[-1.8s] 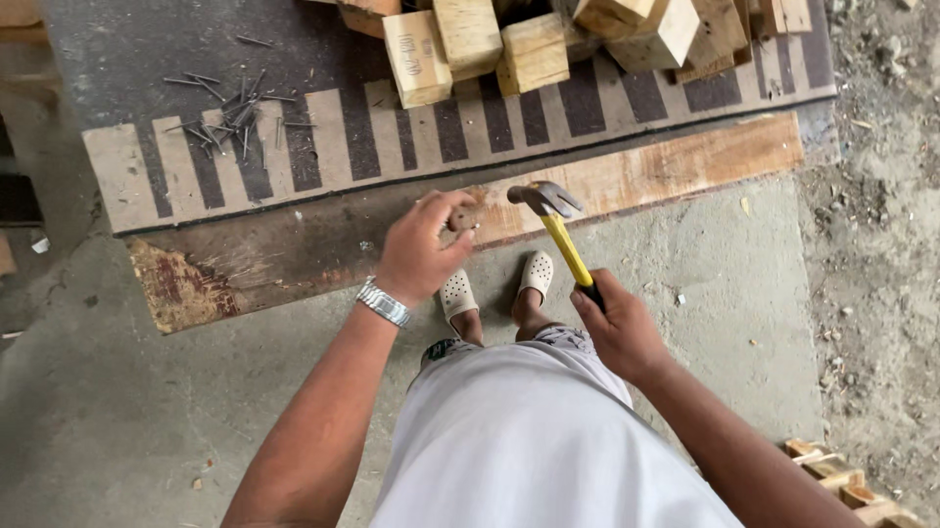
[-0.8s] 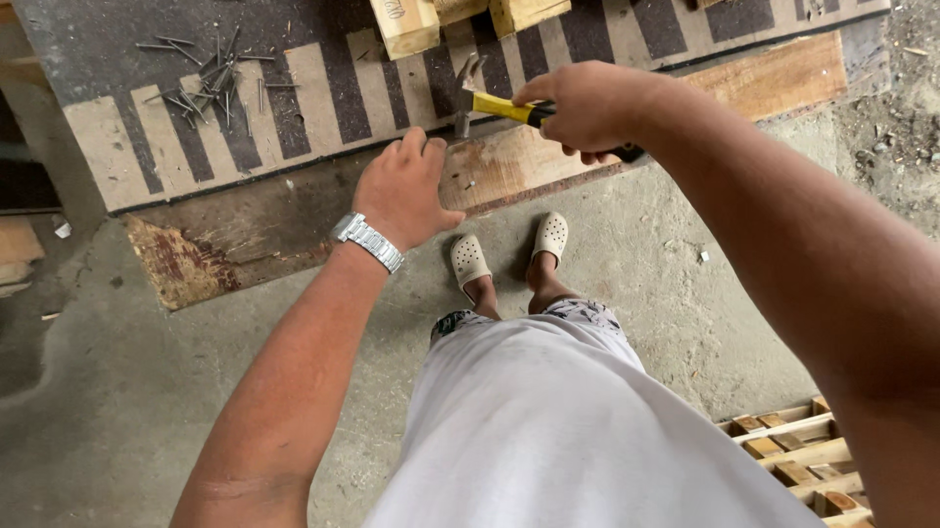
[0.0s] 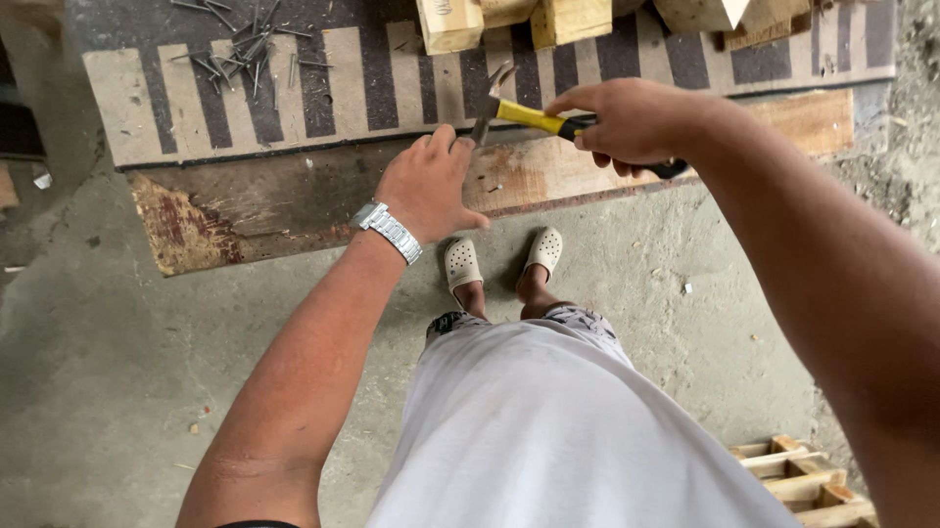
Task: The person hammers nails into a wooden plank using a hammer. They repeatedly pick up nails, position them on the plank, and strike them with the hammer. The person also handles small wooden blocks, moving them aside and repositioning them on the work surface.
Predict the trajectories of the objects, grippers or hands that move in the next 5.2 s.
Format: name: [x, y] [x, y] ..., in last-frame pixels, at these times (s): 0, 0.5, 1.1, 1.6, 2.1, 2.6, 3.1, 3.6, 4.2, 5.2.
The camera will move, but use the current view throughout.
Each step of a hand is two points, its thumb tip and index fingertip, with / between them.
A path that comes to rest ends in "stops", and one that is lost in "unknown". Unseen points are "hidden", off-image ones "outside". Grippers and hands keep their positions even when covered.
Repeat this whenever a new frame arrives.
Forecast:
yellow and black claw hammer: [552, 123] [687, 151] [630, 219] [724, 253] [708, 288] [561, 238] [670, 224] [595, 245] [571, 237] [708, 311]
long wooden plank: [661, 150] [628, 157] [640, 154] [645, 154] [648, 153] [651, 149] [648, 145] [646, 144] [643, 139] [639, 139]
left hand: [486, 228]/[460, 149] [323, 227]/[317, 196] [465, 173]/[428, 138] [468, 170]/[445, 153] [468, 172]/[443, 152] [469, 169]/[441, 144] [465, 167]/[440, 147] [465, 168]/[446, 152] [391, 194]/[397, 177] [711, 206]/[696, 100]
right hand: [582, 142]/[554, 110] [704, 199]/[704, 140] [636, 282]/[641, 260] [657, 304]/[656, 295] [622, 285]/[624, 287] [584, 289]/[596, 293] [635, 281]/[636, 279] [585, 256]/[594, 264] [578, 283]/[588, 295] [700, 344]/[706, 340]

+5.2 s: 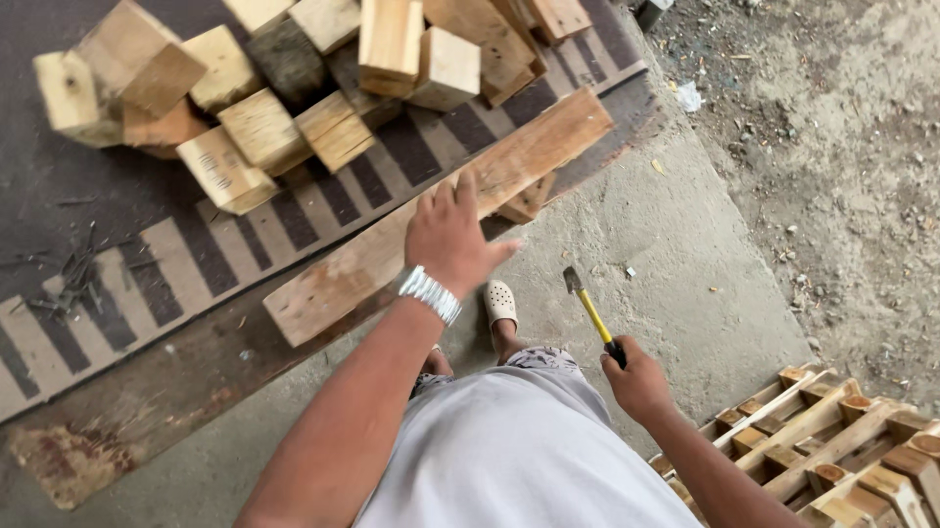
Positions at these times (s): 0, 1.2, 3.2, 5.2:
yellow and black claw hammer: [596, 318] [622, 130] stops
long wooden plank: [444, 213] [452, 207] [457, 213] [425, 249]
left hand: [519, 248]/[462, 170] [482, 238]/[435, 187] [451, 260]/[412, 203] [466, 263]/[398, 207]
right hand: [600, 352]/[609, 345] [517, 214]/[465, 145] [478, 242]/[432, 182] unknown

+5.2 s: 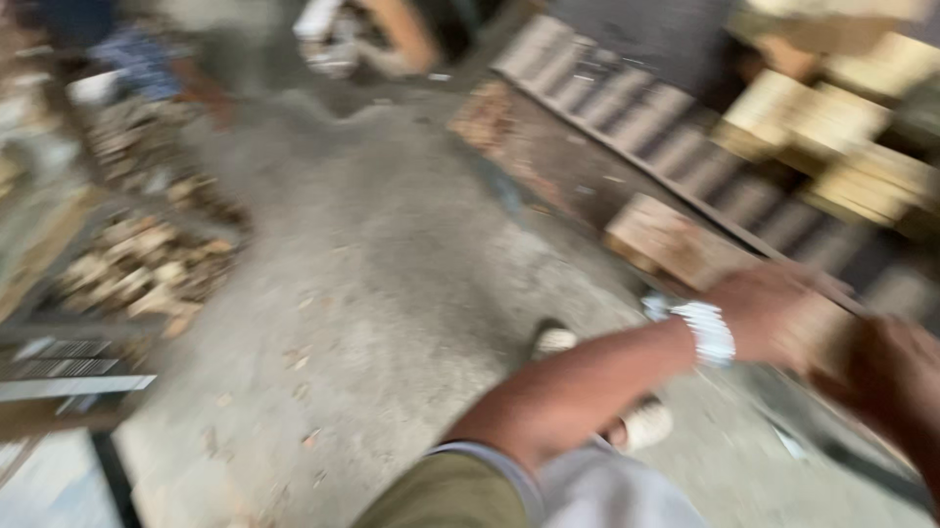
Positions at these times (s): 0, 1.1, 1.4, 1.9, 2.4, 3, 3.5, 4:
long wooden plank: [801, 315] [837, 349] stops
handful of dark nails: hidden [485, 361] [485, 376] [459, 376] [476, 400] [495, 397] [463, 357] [423, 342]
left hand: [800, 363]/[844, 275] [505, 353]/[513, 354] [508, 366]/[513, 369] [477, 366]/[481, 372] [488, 389]/[494, 394] [506, 384]/[512, 387] [476, 345]/[482, 349] [437, 332]/[442, 337]

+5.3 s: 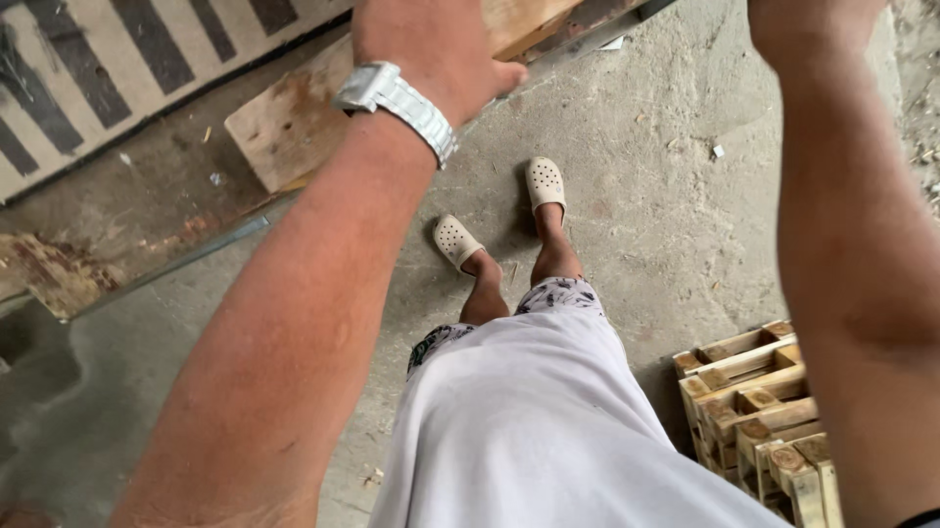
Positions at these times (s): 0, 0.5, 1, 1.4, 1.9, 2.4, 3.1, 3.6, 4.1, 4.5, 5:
yellow and black claw hammer: hidden outside [635, 88] [624, 81] [639, 70] [621, 78] [613, 83] [705, 144] [747, 203] [714, 174] [688, 125]
long wooden plank: [477, 37] outside outside outside outside outside outside outside stops
handful of dark nails: hidden hidden hidden hidden hidden hidden hidden hidden [454, 284] [479, 208] [469, 8]
left hand: [515, 78]/[445, 21] [496, 75]/outside [487, 78]/outside [487, 79]/outside [490, 81]/outside [487, 83]/outside [485, 83]/outside outside [436, 265]/[438, 254] [469, 179]/[470, 173] outside

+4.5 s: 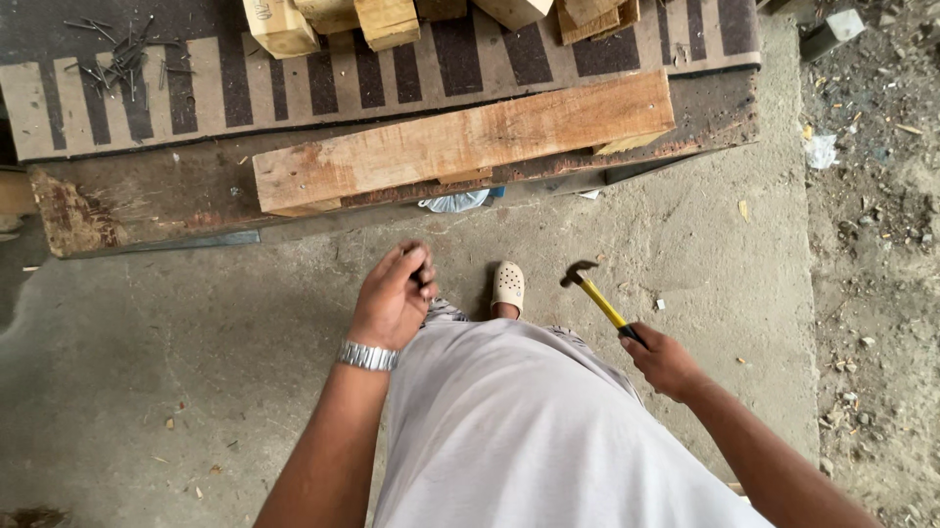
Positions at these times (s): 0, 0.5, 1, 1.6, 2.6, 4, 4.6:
yellow and black claw hammer: [609, 311] [571, 268] [541, 243] [545, 249] [517, 274] [507, 283] [496, 267]
long wooden plank: [467, 141] [467, 141] [467, 141] [467, 141] [490, 153] stops
handful of dark nails: [419, 277] [450, 148] hidden hidden hidden hidden hidden
left hand: [417, 254]/[421, 251] [475, 147]/[470, 139] [484, 160]/[481, 149] [483, 163]/[486, 152] [458, 193]/[449, 120] stops
right hand: [619, 339]/[619, 342] [579, 316]/[570, 306] [538, 292]/[552, 276] [521, 285]/[536, 266] [511, 306]/[497, 302] [514, 299]/[493, 304] [511, 268]/[485, 276]

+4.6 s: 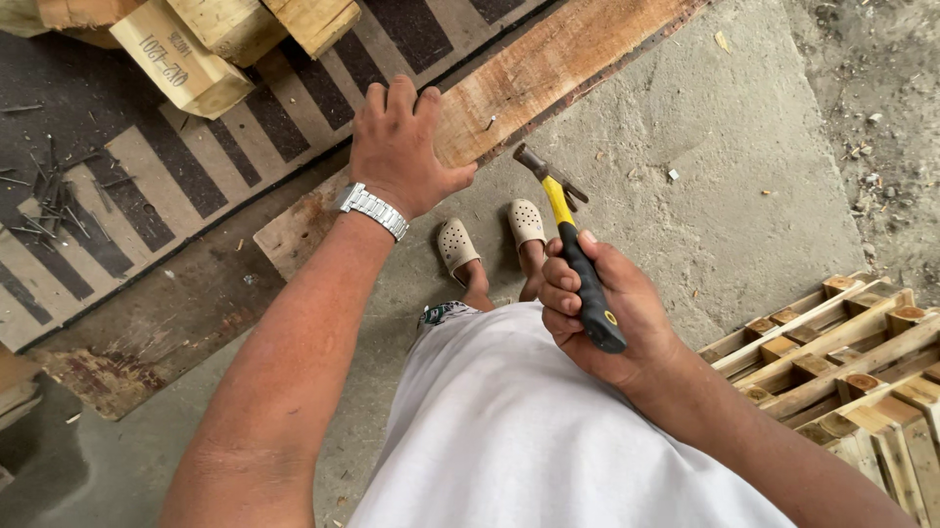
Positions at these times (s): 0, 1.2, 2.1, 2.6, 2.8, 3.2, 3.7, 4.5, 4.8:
yellow and black claw hammer: [568, 235] [609, 167] [591, 177] [625, 179] [583, 181] [581, 175] [607, 175] [598, 161] [571, 185]
right hand: [585, 229]/[561, 249] [596, 182]/[603, 167] [599, 243]/[606, 214] [611, 245]/[620, 240] [610, 260]/[620, 263] [601, 254]/[608, 262] [625, 266]/[634, 270] [623, 246]/[631, 253] [594, 239]/[605, 245]

